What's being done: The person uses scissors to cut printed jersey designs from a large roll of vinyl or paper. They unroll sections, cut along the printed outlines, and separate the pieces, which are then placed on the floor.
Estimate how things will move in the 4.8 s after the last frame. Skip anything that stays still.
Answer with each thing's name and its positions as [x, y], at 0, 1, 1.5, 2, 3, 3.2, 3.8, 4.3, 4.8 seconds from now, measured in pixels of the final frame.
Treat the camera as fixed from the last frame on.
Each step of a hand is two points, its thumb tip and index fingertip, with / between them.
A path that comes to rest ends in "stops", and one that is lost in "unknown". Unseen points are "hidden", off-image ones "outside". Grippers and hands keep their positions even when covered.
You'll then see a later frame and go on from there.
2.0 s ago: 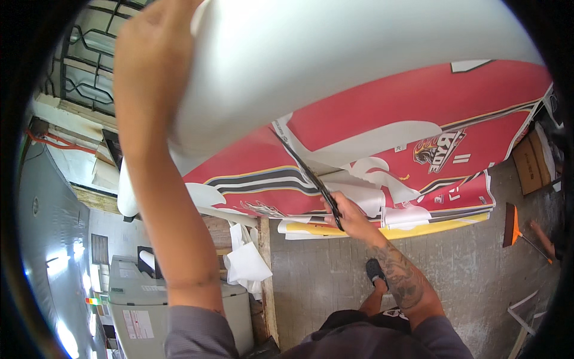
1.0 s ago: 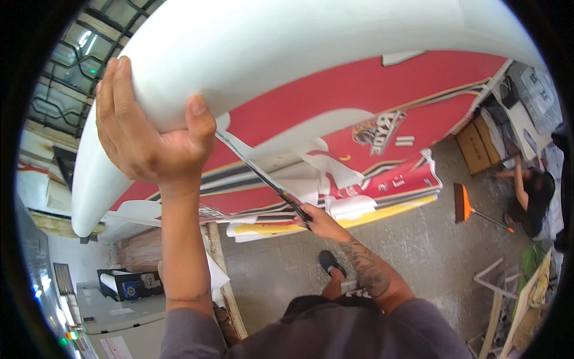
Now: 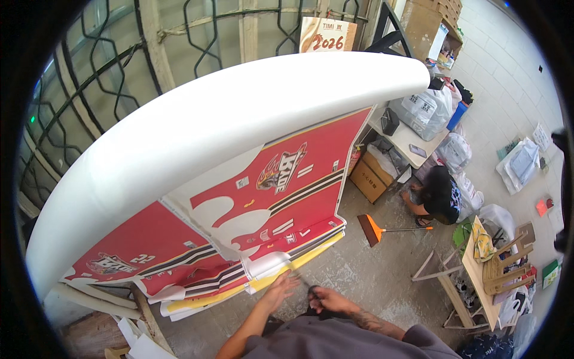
black scissors: [306, 286] [204, 248] [198, 274] [236, 289] [204, 223] [204, 226] [199, 228] [202, 228] [204, 228]
large white paper roll: [211, 117] [279, 118] [241, 123] [160, 141] [161, 121] [163, 125] [165, 127] [161, 136] [158, 144]
red printed jersey sheet: [233, 211] [289, 197] [274, 200] [203, 228] [196, 220] [193, 221] [192, 211] [195, 221] [198, 225]
left hand: [286, 279]/[290, 276] [178, 230]/[179, 230] [188, 260]/[195, 262] [218, 273]/[228, 281] [131, 108]/[121, 108] [143, 164]/[122, 144] [135, 155]/[107, 125] [159, 167]/[130, 128] [160, 160]/[131, 123]
right hand: [315, 302]/[309, 298] [374, 122]/[369, 119] [385, 138]/[384, 137] [261, 305]/[251, 295] [209, 251]/[210, 237] [206, 249]/[208, 237] [201, 252]/[200, 238] [202, 249]/[204, 239] [207, 254]/[207, 244]

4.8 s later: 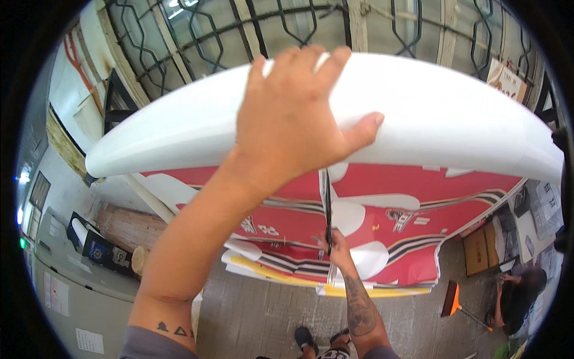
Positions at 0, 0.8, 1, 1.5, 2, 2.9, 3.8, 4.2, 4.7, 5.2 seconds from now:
black scissors: [328, 215] [327, 219] [325, 226] [323, 215] [330, 230] [340, 234] [328, 237] [328, 233] [334, 218] [347, 207]
large white paper roll: [323, 109] [342, 105] [355, 101] [357, 99] [336, 97] [328, 96] [359, 99] [364, 99] [349, 69] [362, 67]
red printed jersey sheet: [341, 211] [348, 211] [355, 215] [362, 214] [340, 224] [339, 226] [365, 223] [371, 219] [365, 194] [385, 172]
left hand: [363, 116]/[343, 56] [345, 113]/[319, 52] [342, 55]/[317, 38] [362, 122]/[344, 46] [373, 55]/[339, 40] [394, 72]/[357, 47] [369, 123]/[352, 58] [374, 109]/[356, 39] [377, 24]/outside outside
right hand: [317, 241]/[322, 232] [315, 250]/[321, 237] [311, 253]/[319, 239] [314, 246]/[320, 229] [315, 260]/[321, 243] [327, 260]/[329, 246] [318, 270]/[322, 256] [316, 261]/[320, 246] [323, 260]/[328, 244] [338, 238]/[340, 223]

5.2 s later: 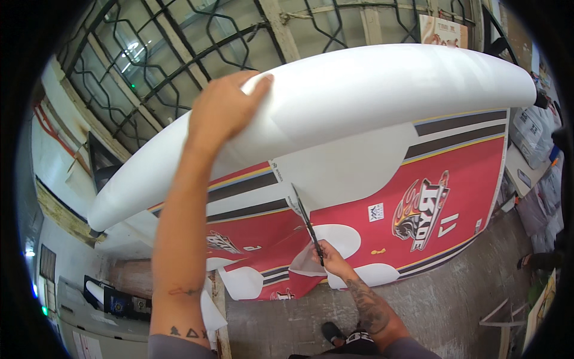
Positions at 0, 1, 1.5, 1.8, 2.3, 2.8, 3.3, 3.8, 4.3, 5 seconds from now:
black scissors: [311, 232] [307, 193] [311, 192] [304, 173] [301, 174] [296, 173] [289, 147] [301, 147] [303, 151] [307, 144]
large white paper roll: [305, 103] [291, 58] [277, 52] [233, 35] [239, 29] [255, 11] [215, 19] [226, 14] [224, 16] [236, 15]
red printed jersey sheet: [327, 211] [330, 145] [318, 128] [269, 107] [270, 86] [286, 51] [250, 61] [257, 53] [261, 57] [275, 66]
left hand: [265, 82]/[249, 79] [264, 57]/[241, 42] [251, 29]/[240, 32] [251, 24]/[229, 5] [245, 9]/[232, 7] [258, 22]/[230, 3] outside outside/[221, 1] [260, 16]/outside [276, 7]/outside
right hand: [307, 257]/[307, 245] [307, 222]/[307, 207] [312, 222]/[310, 208] [307, 205]/[306, 192] [305, 208]/[302, 191] [296, 198]/[294, 183] [290, 180]/[289, 169] [300, 176]/[298, 164] [304, 182]/[304, 167] [308, 170]/[306, 158]

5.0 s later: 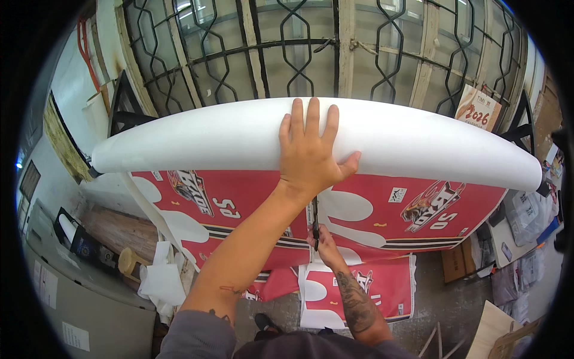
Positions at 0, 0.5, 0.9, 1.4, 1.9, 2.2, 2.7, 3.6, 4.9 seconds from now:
black scissors: [316, 223] [315, 237] [314, 235] [313, 234] [316, 225] [317, 229] [317, 228] [316, 235] [321, 227]
large white paper roll: [318, 136] [332, 141] [341, 141] [355, 143] [350, 144] [358, 153] [370, 152] [382, 156] [376, 157]
red printed jersey sheet: [323, 229] [330, 233] [338, 229] [353, 222] [348, 223] [354, 236] [360, 228] [368, 239] [365, 235]
left hand: [354, 151]/[332, 111] [372, 139]/[351, 105] [369, 126]/[344, 107] [365, 151]/[354, 114] [364, 114]/[345, 107] [365, 164]/[362, 129] [372, 134]/[357, 108] [368, 168]/[361, 128] [373, 134]/[360, 116]
right hand: [307, 244]/[310, 232] [305, 253]/[307, 243] [306, 262]/[308, 251] [307, 253]/[308, 243] [310, 249]/[312, 239] [311, 245]/[312, 236] [310, 249]/[311, 236] [306, 255]/[309, 243] [312, 245]/[316, 234]

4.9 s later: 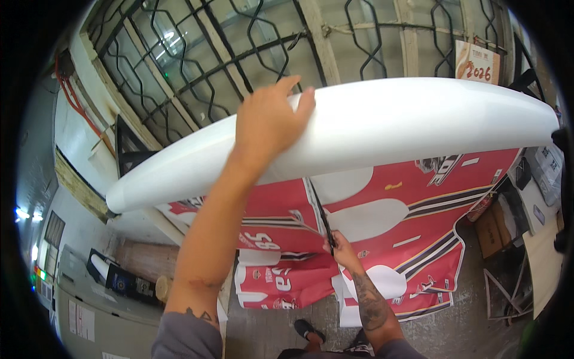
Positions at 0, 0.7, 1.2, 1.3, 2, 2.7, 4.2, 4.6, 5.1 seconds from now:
black scissors: [326, 224] [328, 224] [326, 232] [327, 233] [325, 227] [326, 234] stops
large white paper roll: [330, 128] [328, 129] [337, 129] [329, 131] [339, 127] [319, 133] [352, 139] [342, 133] [331, 136]
red printed jersey sheet: [341, 224] [334, 226] [345, 221] [337, 227] [345, 214] [336, 224] [360, 237] [352, 229] [339, 220]
left hand: [311, 103]/[297, 90] [317, 114]/[292, 87] [317, 117]/[293, 92] [310, 96]/[289, 94] [319, 125]/[296, 96] [310, 153]/[283, 114] [327, 159]/[304, 119] [320, 112]/[300, 100] [331, 166]/[308, 121]
right hand: [319, 245]/[322, 232] [319, 249]/[322, 234] [321, 252]/[323, 240] [322, 257]/[323, 246] [321, 251]/[323, 238] [320, 258]/[321, 246] [323, 263]/[325, 249] [323, 255]/[325, 241] [319, 252]/[322, 239]

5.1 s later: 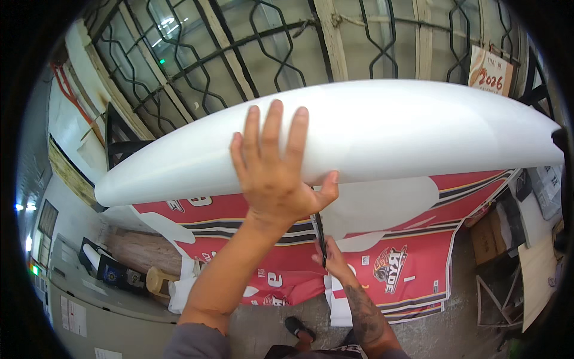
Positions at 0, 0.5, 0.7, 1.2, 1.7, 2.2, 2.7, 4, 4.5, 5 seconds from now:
black scissors: [321, 237] [319, 237] [320, 237] [325, 237] [324, 233] [325, 251] [308, 234] [338, 237] [335, 231] [331, 225]
large white paper roll: [327, 133] [327, 133] [336, 137] [335, 133] [344, 136] [318, 141] [341, 141] [363, 136] [376, 138] [405, 142]
red printed jersey sheet: [332, 233] [331, 241] [337, 251] [336, 247] [342, 239] [324, 264] [337, 242] [366, 231] [368, 245] [394, 237]
left hand: [327, 168]/[300, 113] [315, 89]/[296, 85] [327, 152]/[300, 100] [303, 89]/[291, 90] [310, 136]/[289, 96] [319, 131]/[290, 101] [320, 136]/[291, 100] [317, 143]/[290, 102] [315, 92]/[299, 93] [348, 162]/[330, 103]
right hand: [311, 255]/[315, 241] [309, 263]/[312, 251] [312, 259]/[314, 247] [314, 264]/[318, 249] [318, 261]/[321, 248] [315, 278]/[318, 265] [285, 260]/[291, 249] [333, 257]/[333, 245] [329, 258]/[331, 245] [329, 254]/[330, 241]

